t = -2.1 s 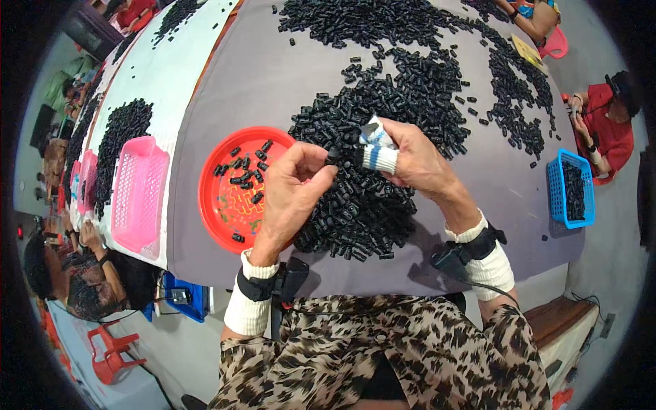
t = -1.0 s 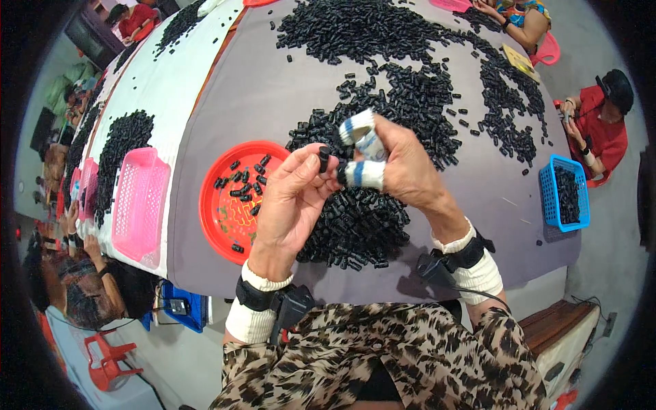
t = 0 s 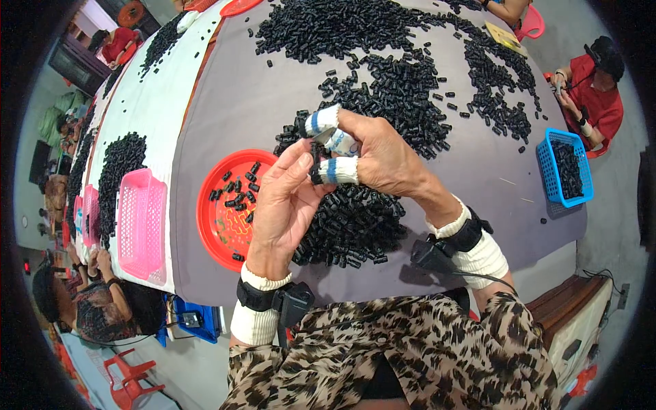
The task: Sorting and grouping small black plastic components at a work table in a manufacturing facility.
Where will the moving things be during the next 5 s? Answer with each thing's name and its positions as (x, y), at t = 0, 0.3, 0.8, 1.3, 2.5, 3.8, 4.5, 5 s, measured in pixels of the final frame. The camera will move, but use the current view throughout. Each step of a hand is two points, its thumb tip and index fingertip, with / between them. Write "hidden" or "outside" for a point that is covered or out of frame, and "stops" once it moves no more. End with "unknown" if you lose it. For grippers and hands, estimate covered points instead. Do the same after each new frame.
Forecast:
small metal trimming blade: (326, 135) (331, 130) (307, 151) (308, 154) (318, 153) (328, 147) (340, 142) (335, 139)
small black plastic component: (315, 156) (304, 160) (304, 165) (310, 168) (318, 169) (319, 166) (329, 158) (326, 163)
left hand: (300, 152)/(312, 138) (288, 157)/(302, 138) (277, 162)/(294, 141) (283, 160)/(299, 142) (296, 159)/(311, 143) (298, 157)/(307, 144) (305, 156)/(317, 140) (303, 155)/(317, 143)
right hand: (317, 171)/(314, 138) (321, 169)/(326, 148) (305, 196)/(317, 170) (305, 194)/(313, 167) (321, 197)/(326, 172) (319, 190)/(335, 168) (325, 176)/(332, 170) (322, 182)/(336, 168)

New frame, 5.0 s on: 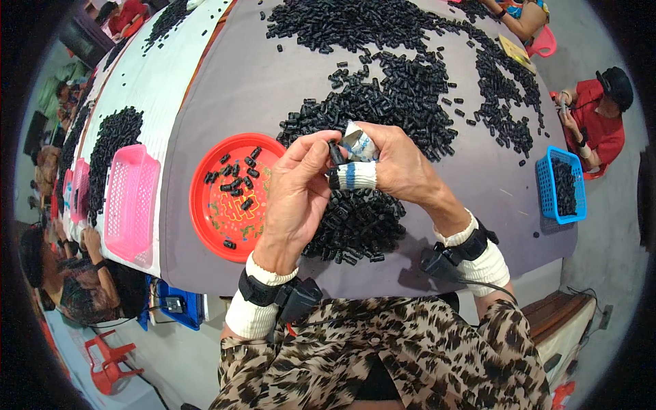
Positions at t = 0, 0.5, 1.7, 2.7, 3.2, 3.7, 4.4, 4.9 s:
small metal trimming blade: (352, 130) (351, 137) (333, 130) (365, 145) (376, 150) (380, 147) (346, 120) (333, 121)
small black plastic component: (336, 154) (333, 155) (252, 160) (266, 186) (266, 186) (266, 186) hidden hidden
left hand: (318, 143)/(333, 132) (328, 157)/(335, 135) (247, 157)/(246, 144) (339, 178)/(335, 162) (341, 175)/(338, 163) (354, 172)/(345, 165) (307, 125)/(319, 114) (293, 128)/(310, 107)
right hand: (335, 173)/(348, 161) (334, 173)/(346, 158) (339, 150)/(341, 146) (371, 233)/(378, 230) (383, 168)/(384, 166) (383, 164)/(379, 165) (332, 158)/(337, 141) (314, 165)/(323, 148)

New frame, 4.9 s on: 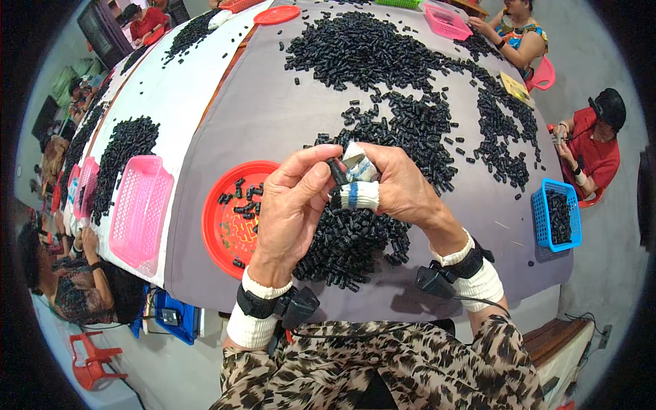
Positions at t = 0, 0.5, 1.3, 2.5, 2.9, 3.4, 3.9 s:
small metal trimming blade: (353, 160) (349, 165) (343, 183) (347, 171) (345, 169) (336, 176) (337, 174)
small black plastic component: (337, 172) (340, 178) (338, 188) (335, 184) stops
left hand: (319, 163)/(334, 146) (325, 170)/(341, 154) (331, 177)/(342, 163) (322, 182)/(332, 158) (311, 179)/(324, 160) (311, 183)/(325, 166) (326, 187)/(331, 165)
right hand: (334, 196)/(342, 182) (335, 203)/(346, 186) (337, 214)/(344, 199) (341, 204)/(350, 192) (336, 206)/(346, 192) (333, 209)/(346, 194) (339, 208)/(349, 194)

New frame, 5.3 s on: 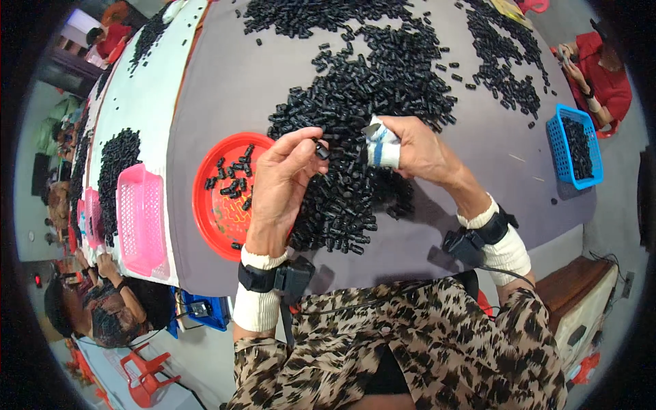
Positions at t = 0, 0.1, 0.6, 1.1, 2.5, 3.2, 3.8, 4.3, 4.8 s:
small metal trimming blade: (371, 129) (353, 129) (317, 130) (325, 129) (296, 135) (297, 136) (297, 138) (296, 140) (301, 132)
small black plastic component: (321, 151) (306, 147) (295, 153) (302, 150) (292, 150) (288, 153) (292, 156) (294, 155) (289, 151)
left hand: (308, 144)/(318, 135) (288, 140)/(303, 128) (270, 145)/(286, 128) (284, 142)/(292, 127) (275, 150)/(288, 121) (267, 143)/(287, 119) (272, 147)/(291, 123) (272, 146)/(291, 123) (267, 146)/(285, 120)
right hand: (366, 154)/(370, 150) (344, 165)/(348, 152) (304, 170)/(309, 152) (306, 166)/(315, 155) (294, 177)/(314, 152) (292, 180)/(309, 160) stops

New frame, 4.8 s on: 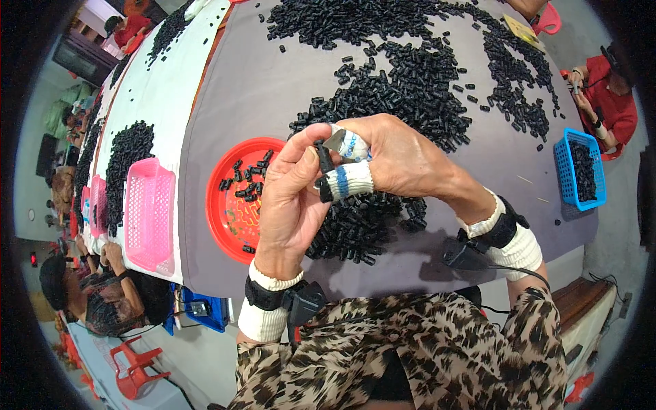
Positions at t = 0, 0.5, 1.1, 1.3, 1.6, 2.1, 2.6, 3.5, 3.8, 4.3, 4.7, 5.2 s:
small metal trimming blade: (335, 139) (333, 146) (331, 154) (338, 138) (337, 140) (334, 146) (331, 154) (385, 119) (386, 129) (394, 133) (398, 134) (377, 120)
left hand: (304, 150)/(322, 127) (307, 157)/(323, 130) (312, 154)/(324, 133) (309, 154)/(322, 130) (325, 154)/(329, 133) (310, 150)/(326, 133) (311, 157)/(326, 135) (371, 203)/(367, 187) (380, 200)/(374, 189) (383, 189)/(377, 185) (374, 180)/(367, 175) (341, 162)/(333, 145)
right hand: (327, 187)/(342, 166) (330, 191)/(340, 163) (330, 186)/(343, 165) (328, 183)/(345, 159) (331, 184)/(343, 160) (331, 185)/(343, 161) (328, 188)/(343, 163) (392, 141)/(393, 141) (394, 152)/(393, 153) (403, 155)/(402, 158) (398, 155)/(398, 155) (360, 158)/(365, 142)

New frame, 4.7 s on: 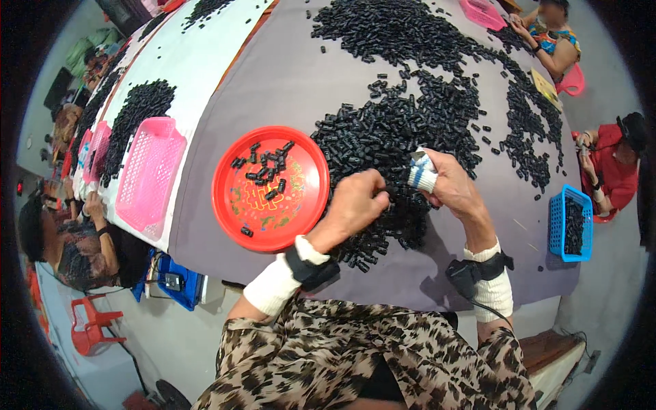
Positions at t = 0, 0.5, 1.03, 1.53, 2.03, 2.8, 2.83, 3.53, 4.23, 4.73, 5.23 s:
small metal trimming blade: (417, 156) (410, 138) (405, 147) (398, 147) (390, 142) (368, 146) (368, 145) (356, 142) (361, 150) (362, 138) (364, 137)
small black plastic component: hidden (374, 160) (375, 160) (375, 162) (362, 155) (363, 162) (363, 162) (353, 159) (356, 164) (351, 153) (354, 154)
left hand: (383, 194)/(377, 187) (370, 168)/(366, 150) (362, 159)/(372, 139) (366, 156)/(373, 136) (356, 157)/(363, 130) (349, 157)/(362, 135) (349, 156)/(361, 135) (336, 151)/(352, 130) (344, 153)/(357, 136) (336, 141)/(350, 123) (342, 139)/(356, 128)
right hand: (414, 174)/(413, 175) (389, 167)/(394, 155) (383, 180)/(388, 160) (375, 183)/(386, 160) (371, 175)/(386, 159) (360, 188)/(372, 163) (360, 188)/(372, 163) (357, 182)/(368, 164) (357, 184)/(365, 168) (355, 170)/(367, 156) (358, 171)/(369, 155)

